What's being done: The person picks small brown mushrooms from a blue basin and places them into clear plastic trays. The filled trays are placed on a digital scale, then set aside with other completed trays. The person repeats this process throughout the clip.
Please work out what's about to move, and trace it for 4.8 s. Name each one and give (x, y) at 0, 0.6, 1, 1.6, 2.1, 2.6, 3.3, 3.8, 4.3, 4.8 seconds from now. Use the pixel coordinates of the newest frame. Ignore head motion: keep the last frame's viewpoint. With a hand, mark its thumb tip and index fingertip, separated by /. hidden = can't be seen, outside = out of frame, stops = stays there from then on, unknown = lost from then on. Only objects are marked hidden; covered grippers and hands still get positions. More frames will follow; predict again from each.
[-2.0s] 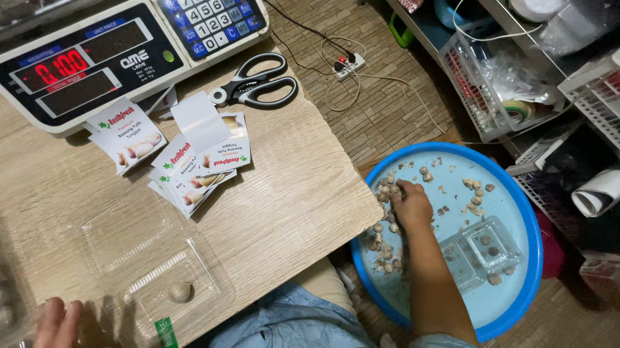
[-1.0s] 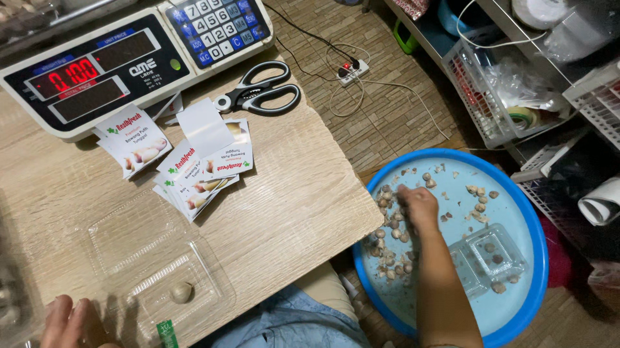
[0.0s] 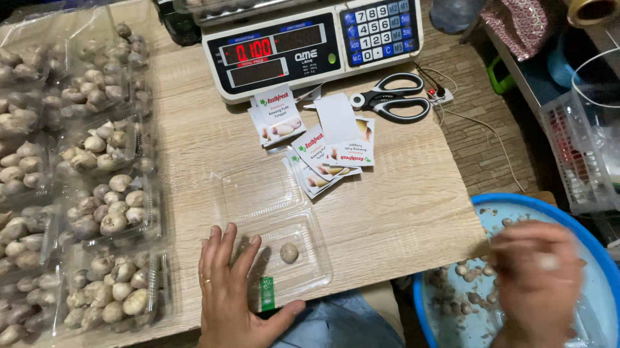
handful of small brown bulbs: (518, 256) (271, 262) (268, 268) stops
handful of small brown bulbs: hidden hidden hidden (482, 271) (479, 257) (477, 254) (527, 262) (272, 250) (267, 245) (267, 245)
left hand: (303, 303)/(256, 242) (297, 301)/(206, 242) (291, 291)/(211, 233) (285, 284)/(207, 220) (287, 287)/(210, 230) (289, 288)/(212, 230) (301, 297)/(229, 240) (288, 300)/(212, 245) (291, 296)/(210, 238) (289, 295)/(211, 238)
right hand: (513, 235)/(516, 232) (306, 285)/(311, 267) (505, 261)/(510, 258) (480, 268)/(489, 272) (482, 258)/(487, 254) (474, 245)/(481, 259) (538, 249)/(521, 252) (245, 266)/(261, 248) (477, 298)/(485, 304) (469, 281)/(472, 280)

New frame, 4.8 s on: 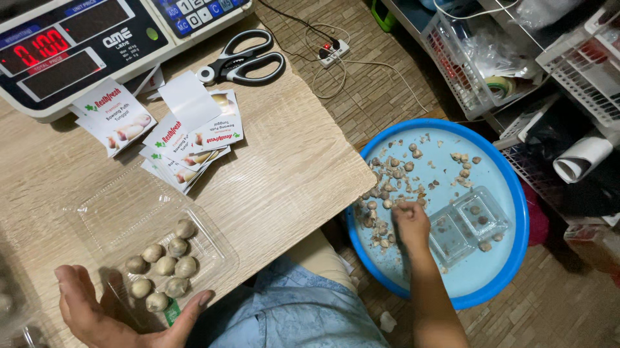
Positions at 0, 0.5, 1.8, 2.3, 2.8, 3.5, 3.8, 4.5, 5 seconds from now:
clear plastic clamshell tray: (153, 247) (153, 247) (153, 247) (153, 247) (153, 247) (153, 247) (153, 247) (146, 256) (177, 238)
handful of small brown bulbs: (401, 211) (385, 209) (172, 283) (165, 264) (165, 264) (165, 264) (165, 264) hidden hidden
handful of small brown bulbs: hidden hidden hidden hidden hidden (382, 225) (407, 207) hidden hidden
left hand: (203, 297)/(65, 279) (204, 296)/(72, 276) (198, 304)/(84, 284) (211, 308)/(101, 274) (208, 303)/(151, 262) (210, 306)/(127, 261) (216, 303)/(122, 264) (192, 316)/(88, 285) (166, 296)/(134, 259)
right hand: (396, 210)/(399, 208) (377, 202)/(381, 210) (145, 300)/(157, 275) (277, 231)/(263, 240) (375, 206)/(375, 189) (376, 229)/(378, 223) (409, 200)/(405, 192) (192, 311)/(172, 254) (221, 241)/(213, 200)

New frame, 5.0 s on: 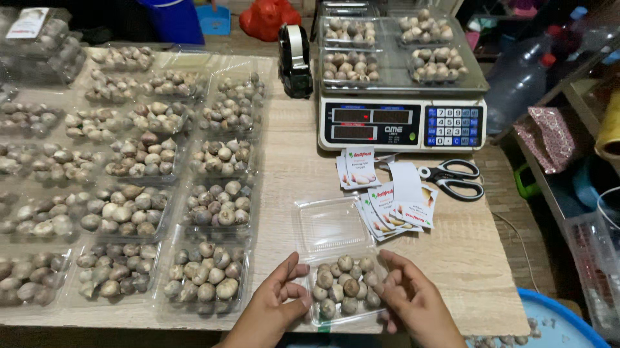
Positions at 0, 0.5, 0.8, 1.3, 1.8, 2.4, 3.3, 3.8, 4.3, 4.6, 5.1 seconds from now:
clear plastic clamshell tray: (339, 263) (357, 234) (363, 81) (357, 55) (358, 49) (358, 49) hidden hidden hidden hidden hidden
left hand: (308, 299)/(296, 255) (314, 273)/(304, 214) (321, 117)/(315, 75) (328, 68)/(315, 47) (319, 68)/(297, 53) (296, 122)/(291, 94) (327, 302)/(339, 290) (338, 305)/(348, 292) outside outside outside/(445, 346)
right hand: (379, 288)/(382, 254) (398, 263)/(403, 213) (403, 111)/(413, 87) (397, 75)/(405, 69) (430, 97)/(436, 87) (505, 227)/(509, 213) outside outside outside outside outside

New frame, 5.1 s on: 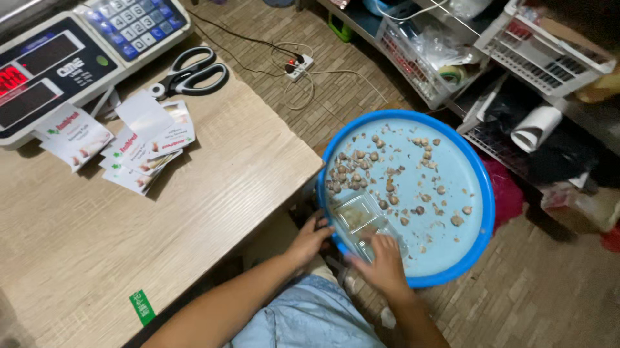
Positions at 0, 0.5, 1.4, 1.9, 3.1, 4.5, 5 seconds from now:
empty clear plastic clamshell tray: (366, 228) (363, 237) (331, 220) (334, 224) (462, 200) (83, 237) (84, 233)
empty clear plastic clamshell tray: (366, 228) (363, 237) (332, 221) (333, 224) (344, 233) (398, 183) (426, 189)
left hand: (333, 227)/(326, 209) (332, 242)/(329, 229) (345, 237)/(331, 213) (348, 240)/(336, 207) (337, 243)/(339, 231) (108, 282)/outside (135, 263)/(139, 263)
right hand: (347, 255)/(360, 236) (371, 275)/(365, 255) (343, 272)/(341, 262) (349, 270)/(343, 263) (504, 243)/(511, 234) (389, 217)/(392, 208) (410, 200)/(414, 203)

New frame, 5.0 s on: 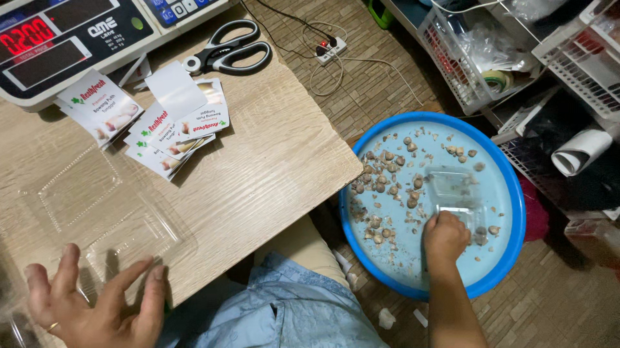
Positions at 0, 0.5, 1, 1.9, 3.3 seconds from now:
empty clear plastic clamshell tray: (455, 205) (444, 137) (261, 123) stops
handful of small brown bulbs: hidden hidden hidden (400, 238) (414, 206)
left hand: (155, 262)/(159, 263) (164, 275)/(153, 273) (154, 280)/(147, 284) (163, 270)/(145, 271) (160, 268)/(145, 267)
right hand: (436, 215)/(441, 219) (427, 183)/(433, 175) (269, 214)/(291, 190) (406, 232)/(402, 228) (411, 200)/(414, 203)

